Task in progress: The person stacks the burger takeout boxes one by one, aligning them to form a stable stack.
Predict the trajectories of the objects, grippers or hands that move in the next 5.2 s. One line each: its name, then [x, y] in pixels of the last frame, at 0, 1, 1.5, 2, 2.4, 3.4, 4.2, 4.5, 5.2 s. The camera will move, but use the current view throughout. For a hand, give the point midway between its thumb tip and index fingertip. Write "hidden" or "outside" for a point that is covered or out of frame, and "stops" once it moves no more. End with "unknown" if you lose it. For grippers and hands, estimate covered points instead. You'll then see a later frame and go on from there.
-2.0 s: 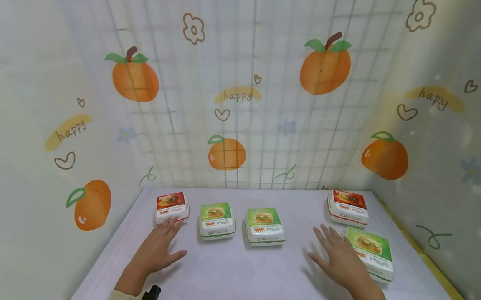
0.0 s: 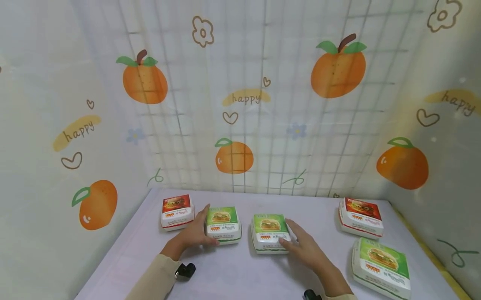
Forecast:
green and white burger box: [223, 225] [229, 206] [243, 209] [253, 215] [257, 217] stops
green and white burger box: [271, 233] [262, 239] [258, 242] [257, 244] [257, 248] stops
left hand: [231, 219] [235, 204] [248, 204] [257, 210] [261, 212] stops
right hand: [296, 225] [287, 233] [285, 235] [284, 234] [282, 234] [283, 236] [305, 233] [331, 229] [388, 240]

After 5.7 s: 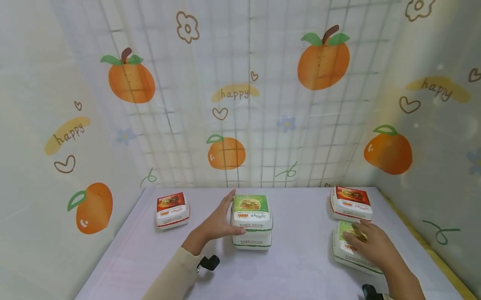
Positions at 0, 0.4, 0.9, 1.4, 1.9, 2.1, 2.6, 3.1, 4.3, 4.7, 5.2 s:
green and white burger box: [358, 247] [358, 247] [332, 237] [324, 234] [317, 223] [311, 216] [304, 206] [302, 198] [257, 192] [254, 195] [254, 195]
right hand: [359, 225] [368, 236] [345, 230] [339, 230] [332, 219] [326, 213] [320, 203] [318, 196] [275, 190] stops

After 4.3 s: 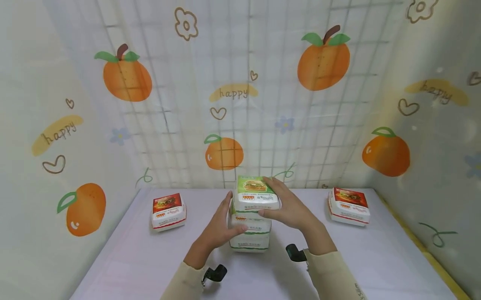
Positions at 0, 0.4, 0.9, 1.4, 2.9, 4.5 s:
right hand: [274, 192] [271, 194] [272, 195] [273, 198] [272, 196] [356, 199]

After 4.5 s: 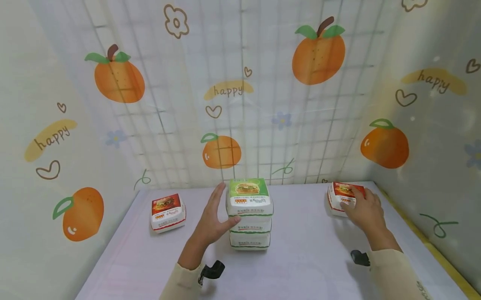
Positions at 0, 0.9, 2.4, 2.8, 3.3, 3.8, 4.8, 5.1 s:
red and white burger box: [346, 199] [317, 212] [311, 214] [312, 201] [308, 188] [301, 176] [263, 177] [258, 178]
right hand: [356, 193] [332, 211] [326, 211] [329, 200] [327, 186] [322, 174] [287, 175] [281, 175]

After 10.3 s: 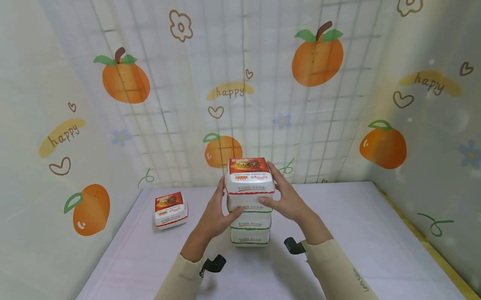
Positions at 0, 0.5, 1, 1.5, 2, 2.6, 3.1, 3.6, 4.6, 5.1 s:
red and white burger box: [171, 210] [171, 210] [171, 210] [171, 210] [171, 210] [171, 210] [171, 210] [171, 209] [173, 210] [185, 212]
left hand: [250, 188] [247, 189] [237, 197] [245, 203] [248, 208] [240, 205] [217, 204] [194, 203] [184, 205] [200, 209]

